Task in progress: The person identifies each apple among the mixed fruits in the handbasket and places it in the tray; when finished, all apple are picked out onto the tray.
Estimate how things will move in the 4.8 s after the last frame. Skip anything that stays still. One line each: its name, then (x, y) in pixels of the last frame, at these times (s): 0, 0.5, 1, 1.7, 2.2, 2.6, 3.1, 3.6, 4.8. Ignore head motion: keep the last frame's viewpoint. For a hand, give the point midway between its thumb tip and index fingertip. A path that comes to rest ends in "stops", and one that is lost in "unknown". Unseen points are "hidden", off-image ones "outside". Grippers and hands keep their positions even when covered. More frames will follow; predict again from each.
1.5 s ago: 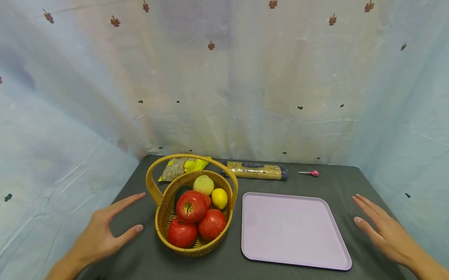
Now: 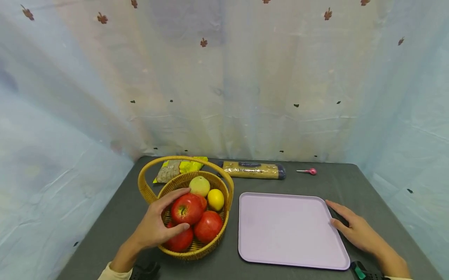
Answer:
red apple: (187, 209) (186, 209) (189, 207) (267, 204) (307, 189) (317, 193) (310, 199) (305, 206) (304, 209)
left hand: (186, 208) (187, 209) (191, 207) (272, 204) (314, 189) (321, 190) (313, 198) (307, 204) (304, 221)

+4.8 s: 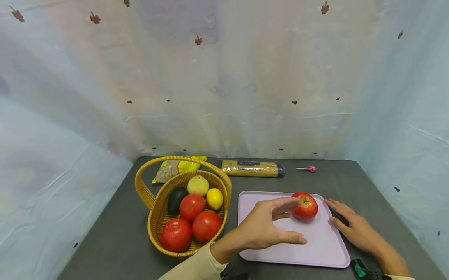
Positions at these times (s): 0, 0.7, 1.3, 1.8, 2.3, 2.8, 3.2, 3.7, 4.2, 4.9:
red apple: (177, 235) (177, 235) (177, 235) (177, 236) (176, 233) (190, 228) (236, 230) (282, 228) (310, 236) (315, 242)
left hand: (302, 219) (208, 225) (167, 226) (178, 234) (179, 232) (192, 224) (237, 227) (285, 227) (313, 235) (319, 241)

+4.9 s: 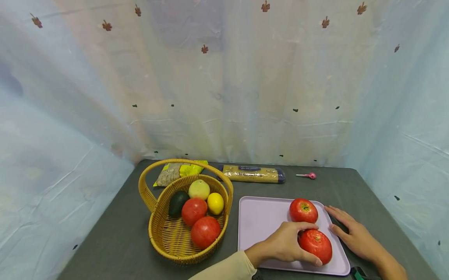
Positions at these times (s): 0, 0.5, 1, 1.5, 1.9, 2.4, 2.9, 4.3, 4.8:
red apple: (194, 212) (194, 212) (194, 212) (194, 212) (194, 212) (194, 212) (196, 210) (211, 214) (236, 230)
left hand: (319, 246) (319, 246) (310, 235) (245, 229) (197, 219) (192, 214) (196, 216) (209, 214) (236, 229)

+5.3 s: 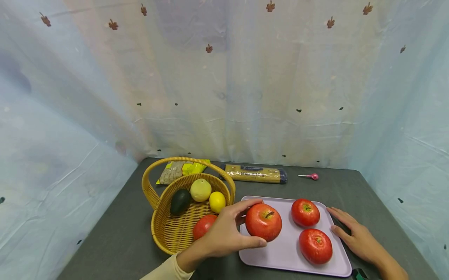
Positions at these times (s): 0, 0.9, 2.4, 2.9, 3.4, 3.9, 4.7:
red apple: (264, 222) (283, 207) (273, 212) stops
left hand: (263, 221) (285, 205) (273, 212) (274, 209) (253, 225) (194, 214) (203, 217)

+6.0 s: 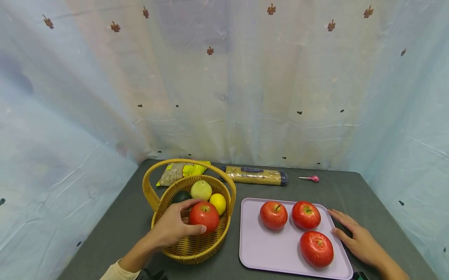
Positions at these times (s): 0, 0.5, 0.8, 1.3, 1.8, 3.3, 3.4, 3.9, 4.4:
red apple: (204, 218) (212, 221) (231, 227) (265, 235) (280, 235) (280, 248) stops
left hand: (201, 214) (208, 218) (228, 223) (263, 232) (279, 232) (279, 249) (279, 248) (278, 246) (253, 227)
right hand: (327, 223) (328, 223) (327, 223) (327, 223) (327, 222) (327, 223) (327, 223) (327, 223) (341, 210)

